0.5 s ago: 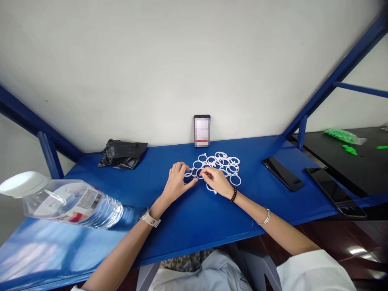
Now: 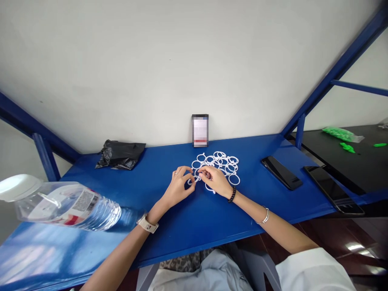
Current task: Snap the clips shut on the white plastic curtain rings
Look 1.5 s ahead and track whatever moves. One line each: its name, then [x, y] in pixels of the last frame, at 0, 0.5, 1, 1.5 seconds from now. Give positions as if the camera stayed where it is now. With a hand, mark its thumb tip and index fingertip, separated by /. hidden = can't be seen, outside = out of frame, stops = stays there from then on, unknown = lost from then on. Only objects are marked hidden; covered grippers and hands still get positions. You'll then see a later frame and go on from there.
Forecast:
left hand: [194, 182]/[194, 184] [195, 175]/[193, 171] [193, 170]/[191, 185] [195, 170]/[189, 184]

